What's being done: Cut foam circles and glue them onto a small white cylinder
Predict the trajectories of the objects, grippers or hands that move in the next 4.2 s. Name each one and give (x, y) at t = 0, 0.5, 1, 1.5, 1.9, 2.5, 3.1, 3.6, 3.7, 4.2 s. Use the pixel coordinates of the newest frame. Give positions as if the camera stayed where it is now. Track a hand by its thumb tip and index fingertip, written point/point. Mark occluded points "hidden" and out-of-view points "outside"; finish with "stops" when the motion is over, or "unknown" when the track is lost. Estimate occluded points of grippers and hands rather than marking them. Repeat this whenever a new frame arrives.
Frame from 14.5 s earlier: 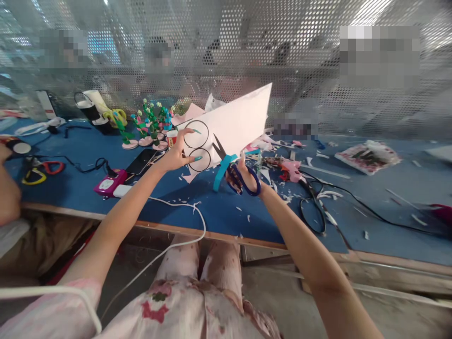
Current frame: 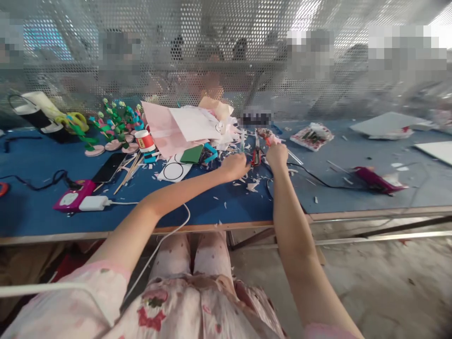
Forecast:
white foam piece with two drawn circles: (174, 170) (174, 170) (174, 170) (174, 170) (178, 166) (187, 154) (183, 147) (187, 155) stops
red-handled knife: (256, 153) (238, 145) (217, 136) (218, 145) (212, 153) (225, 145) (226, 145) (201, 151) (201, 152) (198, 154)
pink glue gun: (269, 138) (275, 138) (260, 149) (262, 154) stops
right hand: (268, 144)/(270, 143) (274, 147)/(279, 140) (261, 144)/(269, 145) (211, 152)/(211, 159) (209, 157)/(212, 164) (214, 149)/(216, 151) (214, 156)/(223, 157) (204, 166)/(212, 166) (204, 166)/(210, 166) (204, 164)/(204, 153)

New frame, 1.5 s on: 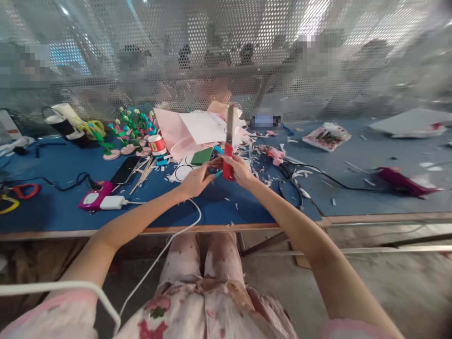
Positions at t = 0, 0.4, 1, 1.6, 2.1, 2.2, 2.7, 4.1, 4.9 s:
white foam piece with two drawn circles: (183, 171) (189, 167) (198, 155) (194, 149) (197, 157) stops
red-handled knife: (229, 147) (223, 155) (235, 146) (236, 147) (211, 153) (211, 154) (208, 156) (203, 155) (204, 159)
left hand: (214, 175)/(211, 168) (195, 175)/(180, 154) (197, 167)/(188, 155) (197, 170)/(181, 147) (189, 169)/(186, 155) (188, 169)/(186, 154) (186, 164)/(185, 154) (187, 164)/(188, 157) (184, 164)/(184, 156)
right hand: (221, 154)/(221, 161) (219, 159)/(222, 165) (224, 151)/(226, 152) (224, 158)/(233, 159) (215, 168)/(222, 168) (215, 168)/(220, 167) (214, 166)/(214, 155) (215, 169)/(208, 154) (216, 172)/(207, 157)

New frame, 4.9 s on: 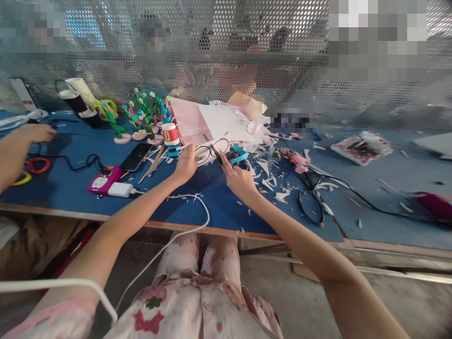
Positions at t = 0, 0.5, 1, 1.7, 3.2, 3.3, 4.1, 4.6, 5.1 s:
left hand: (195, 157)/(197, 149) (197, 157)/(198, 152) (198, 156)/(198, 153) (196, 154)/(197, 148) (199, 144)/(194, 142) (198, 147)/(194, 140) (197, 154)/(199, 149) stops
right hand: (229, 171)/(222, 153) (225, 169)/(221, 151) (223, 167)/(221, 147) (222, 167)/(220, 147) (221, 164)/(224, 144) (220, 164)/(222, 145) (219, 163)/(218, 147) (219, 169)/(219, 150) (221, 170)/(220, 149)

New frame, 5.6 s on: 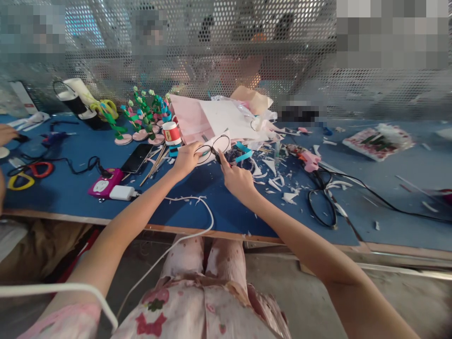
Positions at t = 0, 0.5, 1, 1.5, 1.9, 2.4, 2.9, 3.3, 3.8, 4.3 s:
white foam piece with two drawn circles: (212, 148) (211, 148) (213, 150) (213, 150) (211, 149) (210, 147) (207, 149) (205, 146) (203, 145) (207, 144)
right hand: (227, 171)/(221, 149) (232, 172)/(220, 150) (227, 172)/(223, 150) (232, 171)/(230, 165) (224, 168)/(226, 165) (222, 167)/(226, 162) (224, 170)/(224, 159) (223, 167)/(222, 157) (219, 163)/(218, 154) (220, 162)/(217, 155)

